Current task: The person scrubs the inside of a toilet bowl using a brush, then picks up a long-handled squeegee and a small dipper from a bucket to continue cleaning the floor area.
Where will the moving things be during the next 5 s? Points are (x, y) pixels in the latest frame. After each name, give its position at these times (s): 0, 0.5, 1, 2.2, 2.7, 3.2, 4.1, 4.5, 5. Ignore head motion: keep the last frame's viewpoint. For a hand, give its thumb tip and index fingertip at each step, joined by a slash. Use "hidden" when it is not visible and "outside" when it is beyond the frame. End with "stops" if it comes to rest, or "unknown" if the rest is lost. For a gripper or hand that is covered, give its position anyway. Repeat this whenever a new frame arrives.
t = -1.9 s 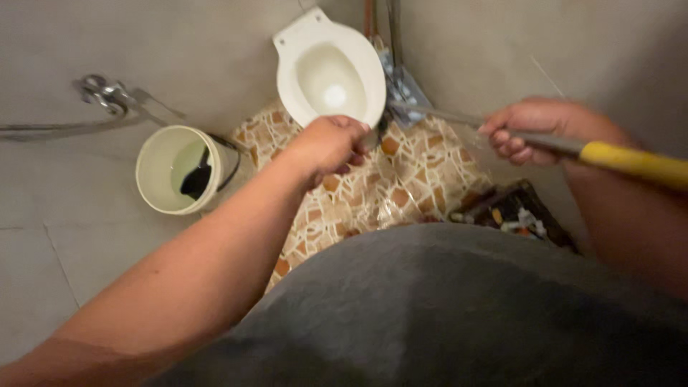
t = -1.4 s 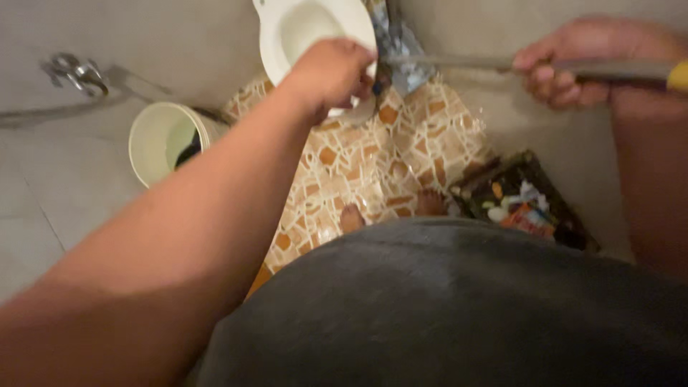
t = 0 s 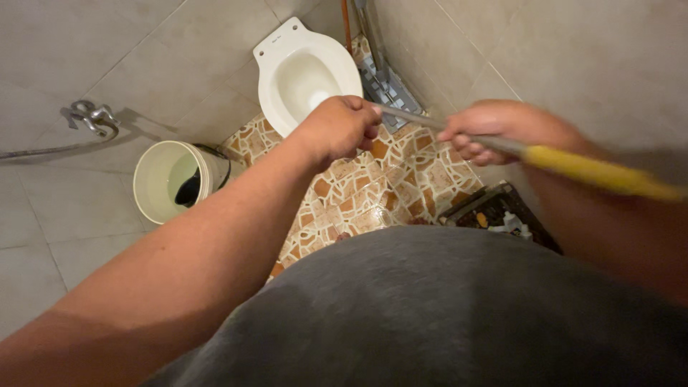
long-handled green scrub brush with yellow grip: (473, 137) (485, 127) (490, 140) (499, 129) (485, 135) (486, 120) (440, 106) (445, 130) (429, 161)
left hand: (377, 112)/(379, 124) (384, 115)/(381, 132) (377, 118)/(378, 131) (370, 124)/(371, 134) (377, 121)/(377, 135) (369, 124)/(367, 138) (337, 134)/(340, 146) (333, 137)/(335, 151) (286, 213)/(295, 219)
right hand: (444, 132)/(456, 136) (453, 125)/(469, 128) (462, 137)/(473, 143) (488, 119)/(472, 129) (451, 133)/(458, 137) (458, 114)/(445, 109) (413, 106)/(419, 109) (410, 119)/(415, 123) (411, 143)/(419, 150)

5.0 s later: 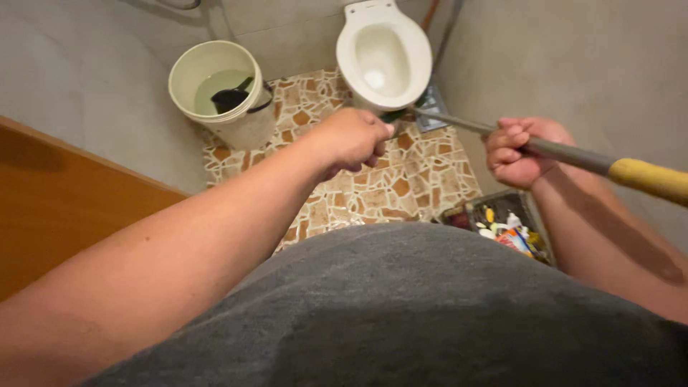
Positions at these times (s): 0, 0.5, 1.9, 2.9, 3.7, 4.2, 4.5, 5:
long-handled green scrub brush with yellow grip: (516, 140) (334, 156) (231, 232) (234, 246) (241, 244) (254, 236) (249, 243) (267, 223)
left hand: (393, 128)/(390, 143) (351, 150)/(349, 173) (123, 327)/(135, 316) (142, 345)/(155, 334) (136, 361)/(150, 346) (165, 338)/(172, 337) (170, 340)/(176, 337) (163, 338)/(171, 331)
right hand: (503, 120)/(513, 125) (338, 122)/(322, 133) (269, 199)/(264, 211) (270, 208)/(265, 217) (272, 209)/(268, 221) (285, 197)/(281, 211) (278, 201)/(276, 214) (310, 171)/(301, 188)

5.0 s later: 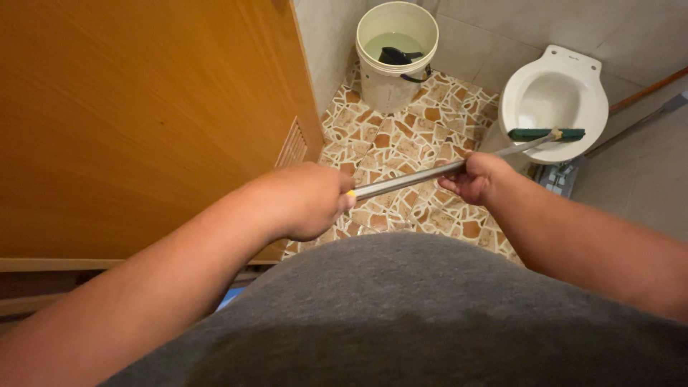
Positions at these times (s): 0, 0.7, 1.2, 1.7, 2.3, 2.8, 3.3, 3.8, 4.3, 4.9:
long-handled green scrub brush with yellow grip: (435, 172) (466, 150) (528, 117) (549, 132) (553, 135) (564, 114) (583, 117) (616, 109) (592, 113) (647, 129)
left hand: (354, 205)/(345, 202) (418, 173)/(419, 188) (486, 134)/(478, 143) (518, 131)/(505, 147) (487, 148)/(487, 149) (521, 118)/(511, 127) (518, 132)/(512, 134) (593, 96)/(603, 98) (525, 108)/(514, 107) (577, 142)/(562, 140)
right hand: (465, 154)/(445, 162) (474, 145)/(459, 155) (551, 193)/(531, 200) (570, 190)/(546, 195) (604, 181)/(585, 188) (685, 190)/(662, 194) outside outside outside outside

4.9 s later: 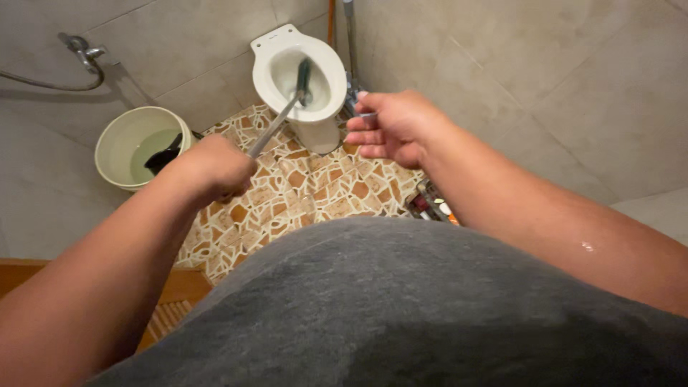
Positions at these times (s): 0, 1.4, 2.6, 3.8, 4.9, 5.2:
long-handled green scrub brush with yellow grip: (269, 132) (263, 153) (276, 140) (260, 135) (277, 129) (275, 120)
left hand: (242, 179)/(239, 182) (241, 195)/(233, 210) (270, 168)/(272, 177) (240, 167)/(231, 177) (278, 151)/(279, 152) (272, 141)/(279, 147)
right hand: (362, 95)/(357, 111) (355, 98)/(350, 110) (353, 98)/(348, 112) (362, 93)/(353, 107) (356, 88)/(351, 103) (360, 81)/(355, 98)

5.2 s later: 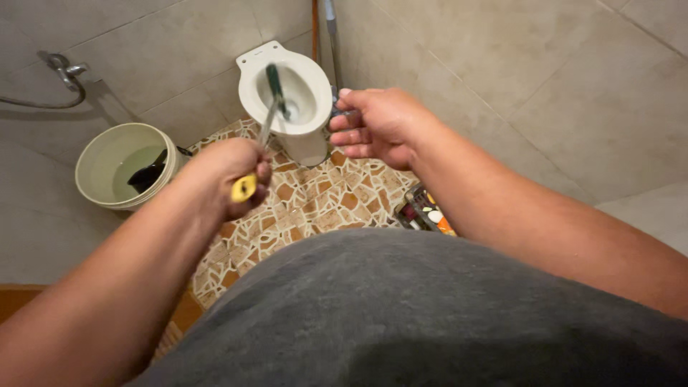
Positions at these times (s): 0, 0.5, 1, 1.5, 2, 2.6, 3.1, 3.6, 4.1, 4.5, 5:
long-handled green scrub brush with yellow grip: (263, 133) (269, 129) (276, 138) (269, 122) (261, 126) (262, 161) (188, 165) (188, 175) (186, 180) (197, 180) (210, 174)
left hand: (260, 154)/(268, 159) (268, 148)/(265, 151) (264, 171)/(260, 182) (261, 140)/(257, 147) (250, 136)/(249, 145) (242, 195)/(241, 211) (117, 228)/(115, 215) (89, 224)/(106, 210) (104, 222)/(118, 216) (127, 230)/(138, 224) (154, 215)/(160, 212)
right hand: (345, 94)/(340, 110) (346, 101)/(340, 115) (345, 99)/(338, 113) (348, 101)/(339, 115) (345, 104)/(337, 117) (350, 114)/(343, 124) (358, 146)/(353, 154) (324, 168)/(319, 177) (286, 150)/(283, 162) (276, 149)/(273, 160) (291, 152)/(288, 160)

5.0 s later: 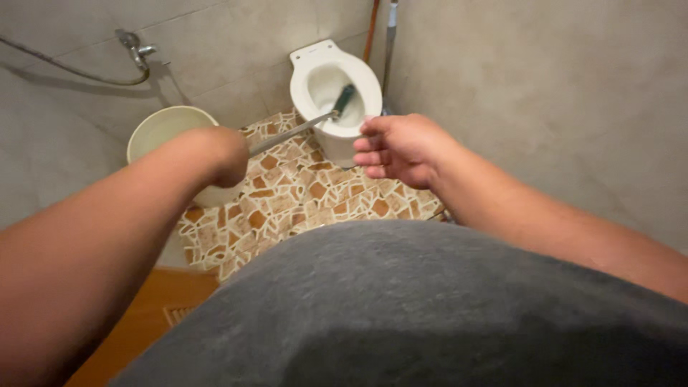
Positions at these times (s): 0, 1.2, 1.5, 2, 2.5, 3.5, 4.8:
long-handled green scrub brush with yellow grip: (276, 140) (357, 85) (361, 86) (344, 95) (351, 109) (345, 84) (341, 114)
left hand: (223, 175)/(226, 173) (366, 91)/(369, 84) (365, 102)/(368, 101) (335, 122)/(332, 124) (343, 142)/(340, 145) (335, 104)/(338, 106) (332, 139)/(331, 143)
right hand: (366, 124)/(360, 132) (479, 85)/(469, 98) (487, 51)/(473, 67) (468, 62)/(456, 77) (461, 71)/(449, 86) (458, 69)/(447, 83) (456, 76)/(446, 89)

